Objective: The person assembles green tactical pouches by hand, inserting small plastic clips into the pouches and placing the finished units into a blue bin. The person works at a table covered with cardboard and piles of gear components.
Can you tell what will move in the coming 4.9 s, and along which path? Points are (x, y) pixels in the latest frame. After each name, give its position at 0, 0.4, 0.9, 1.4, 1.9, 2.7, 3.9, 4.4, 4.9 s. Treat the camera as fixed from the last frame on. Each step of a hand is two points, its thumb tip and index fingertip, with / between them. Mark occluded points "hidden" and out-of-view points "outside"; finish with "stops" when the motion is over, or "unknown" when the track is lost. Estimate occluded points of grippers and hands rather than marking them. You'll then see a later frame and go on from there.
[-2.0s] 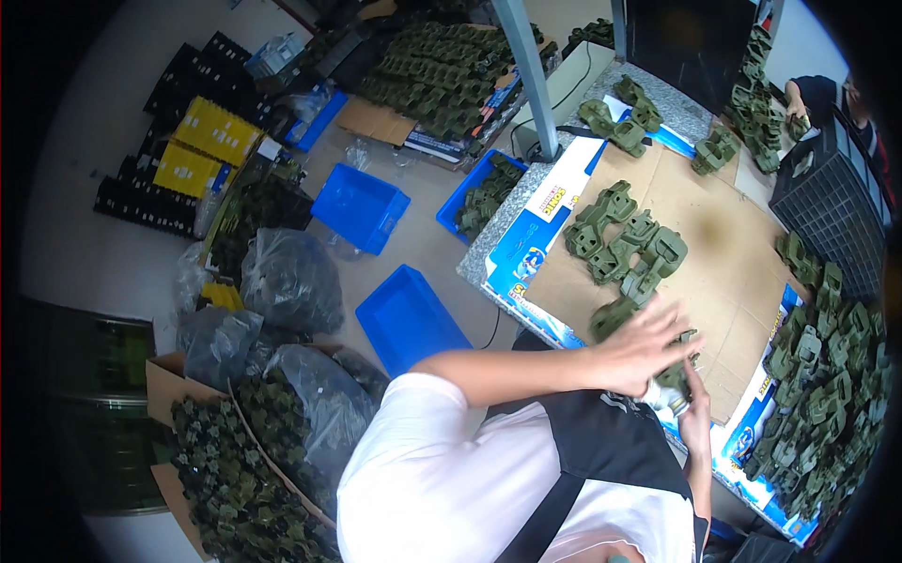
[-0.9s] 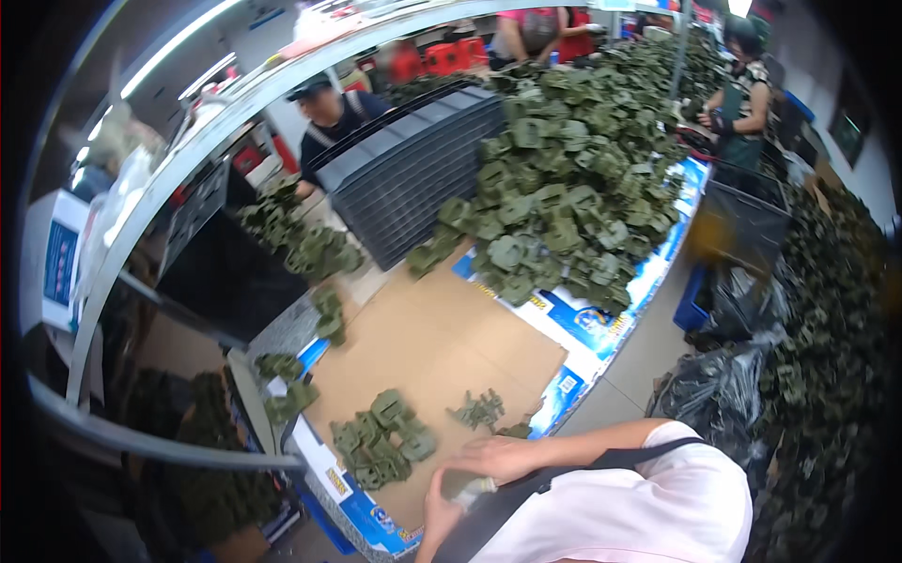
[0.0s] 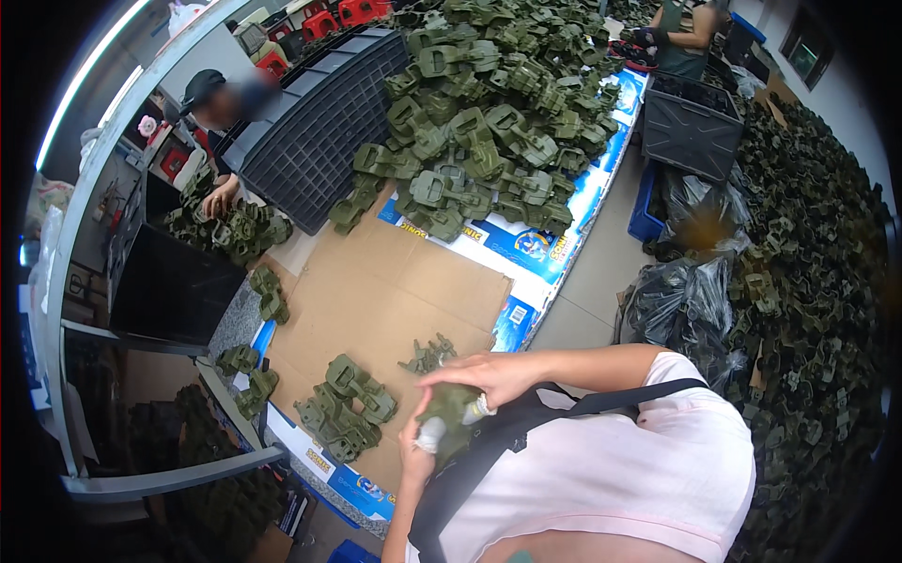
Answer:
green plastic toy body: (451, 414) (482, 383) (603, 114) hidden hidden hidden hidden hidden hidden
green plastic toy body shell: (361, 390) (361, 390) (361, 390) (358, 393) (366, 404) (352, 461) (416, 458) (420, 460) (392, 445)
left hand: (439, 419)/(429, 391) (462, 413)/(425, 374) (378, 400)/(356, 382) (372, 428)/(350, 412) (371, 426)/(339, 420) (357, 471)/(356, 449) (424, 449)/(405, 420) (425, 450)/(414, 427) (362, 444)/(379, 427)
right hand: (477, 409)/(417, 381) (524, 383)/(505, 348) (628, 134)/(621, 128) (474, 251)/(451, 242) (345, 364)/(340, 357) (480, 305)/(462, 274) (443, 409)/(417, 412) (442, 418)/(421, 417) (452, 322)/(436, 311)

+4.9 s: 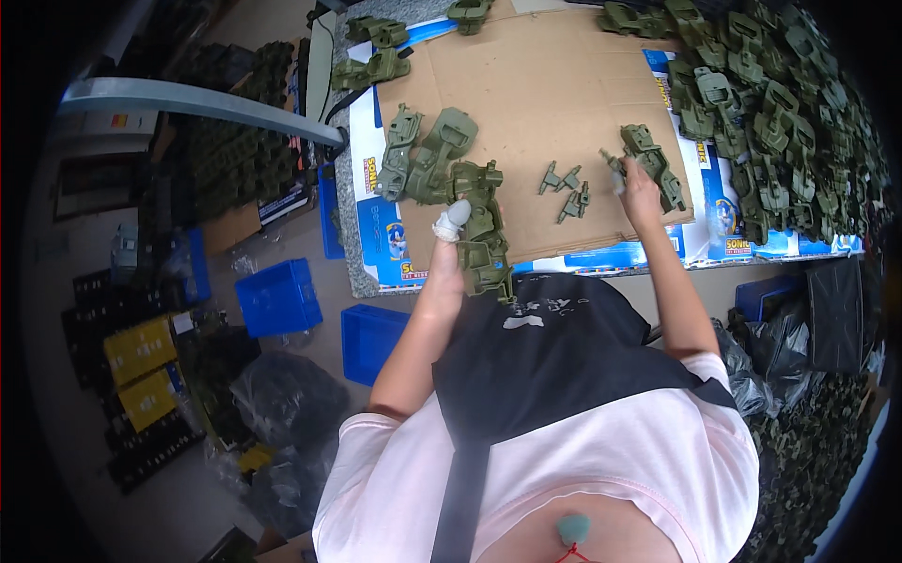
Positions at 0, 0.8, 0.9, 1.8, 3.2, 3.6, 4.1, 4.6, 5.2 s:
green plastic toy body shell: (481, 229) (524, 251) (525, 255) (513, 206) (543, 284) (537, 260) (540, 272) (538, 265) (534, 260)
green plastic half shell: (654, 165) (654, 165) (654, 165) (529, 189) hidden hidden hidden hidden hidden
small green plastic clip: (613, 163) (543, 281) (543, 283) hidden hidden hidden hidden hidden hidden
left hand: (458, 203)/(485, 201) (531, 215)/(536, 210) (530, 219)/(537, 217) (517, 209)/(478, 171) (537, 285)/(563, 245) (500, 289)/(497, 226) (528, 290)/(527, 236) (533, 276)/(537, 232) (524, 276)/(532, 225)
right hand: (621, 186)/(620, 164) (578, 297)/(542, 286) (572, 300)/(547, 291) (536, 247)/(547, 190) (582, 285)/(562, 249) (587, 281)/(577, 234) (557, 288)/(526, 226) (550, 271)/(529, 213) (540, 259)/(519, 211)

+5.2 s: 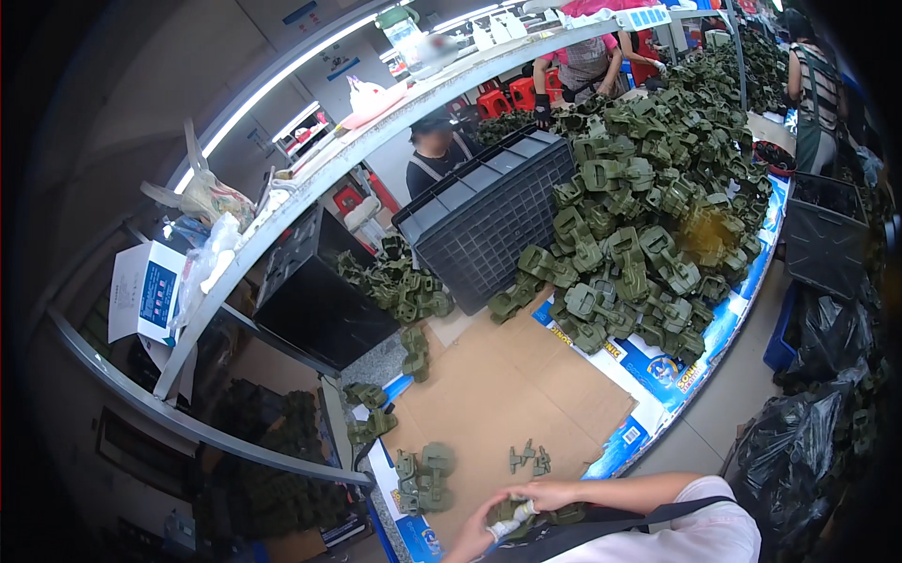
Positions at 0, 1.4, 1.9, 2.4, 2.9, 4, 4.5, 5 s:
green plastic toy body shell: (516, 515) (684, 359) hidden hidden hidden hidden hidden hidden
green plastic toy body shell: (435, 476) (435, 476) (435, 476) (437, 466) (498, 511) (443, 516) (461, 527) (477, 532)
green plastic half shell: (407, 481) (407, 481) (407, 481) (405, 478) (383, 475) stops
small green plastic clip: hidden hidden hidden hidden hidden (544, 464) (532, 465) (492, 494)
left hand: (513, 528)/(504, 494) (651, 395)/(622, 345) (519, 481)/(496, 474) (454, 497)/(439, 471) (474, 528)/(479, 512) (456, 524)/(436, 505) (453, 514)/(461, 501) (487, 521)/(488, 503)
right hand: (523, 512)/(492, 490) (720, 353)/(717, 322) (742, 183)/(731, 170) (585, 361)/(563, 352) (535, 496)/(492, 484) (570, 431)/(568, 398) (541, 467)/(533, 464) (518, 496)/(497, 496)

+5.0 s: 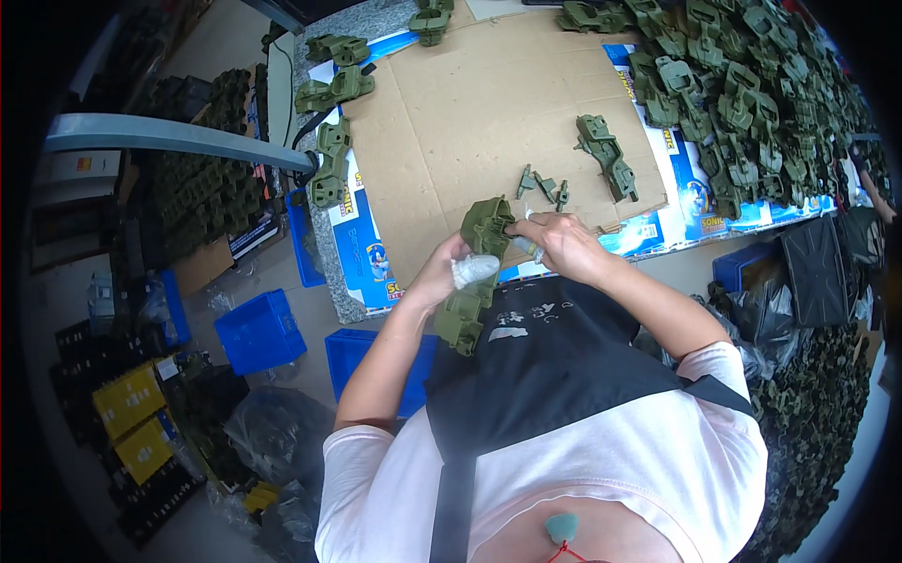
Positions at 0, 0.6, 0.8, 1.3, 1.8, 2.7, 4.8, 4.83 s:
green plastic toy body shell: (474, 276) (475, 269) (459, 230) (481, 245) (506, 234) (534, 261) (545, 267) (544, 272)
small green plastic clip: (561, 196) (561, 196) (564, 196) (572, 195) (573, 295) (550, 293) hidden hidden
left hand: (492, 262)/(489, 234) (492, 268)/(491, 239) (467, 217)/(468, 208) (471, 217)/(492, 224) (494, 207)/(519, 215) (540, 234)/(537, 225) (514, 298)/(516, 223) (506, 300)/(500, 225)
right hand: (542, 242)/(515, 230) (527, 247)/(509, 230) (543, 206)/(543, 172) (562, 220)/(559, 203) (590, 304)/(586, 291) (575, 300)/(553, 295) (593, 283)/(579, 241) (596, 284)/(584, 242)

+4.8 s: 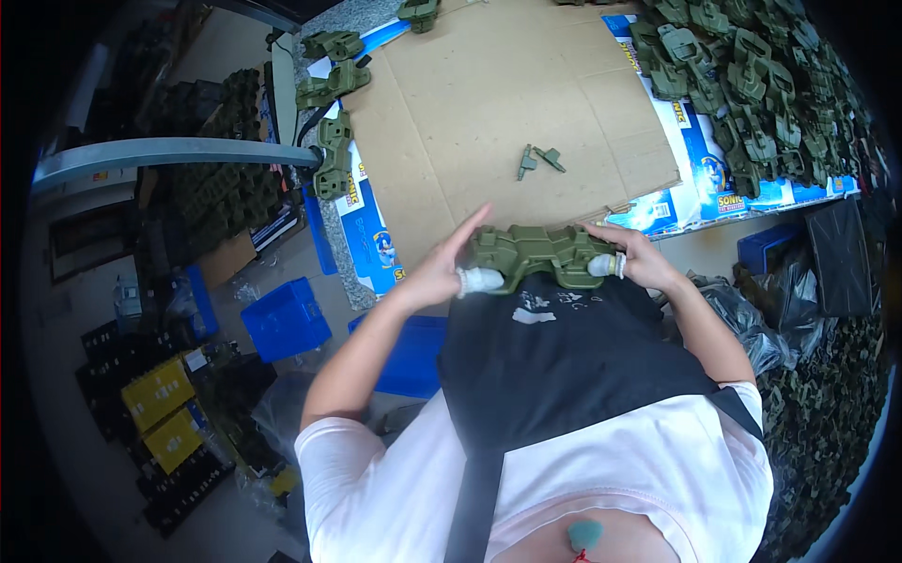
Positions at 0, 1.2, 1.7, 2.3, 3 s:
green plastic toy body shell: (538, 255) (521, 257) (510, 227) (567, 215) (826, 124)
left hand: (498, 285)/(491, 209) (495, 275)/(498, 226) (498, 254)/(453, 192) (512, 250)/(476, 145) (734, 164)/(707, 71)
right hand: (597, 267)/(583, 222) (543, 250)/(486, 220) (524, 224)/(488, 170) (607, 244)/(613, 183) (841, 175)/(850, 163)

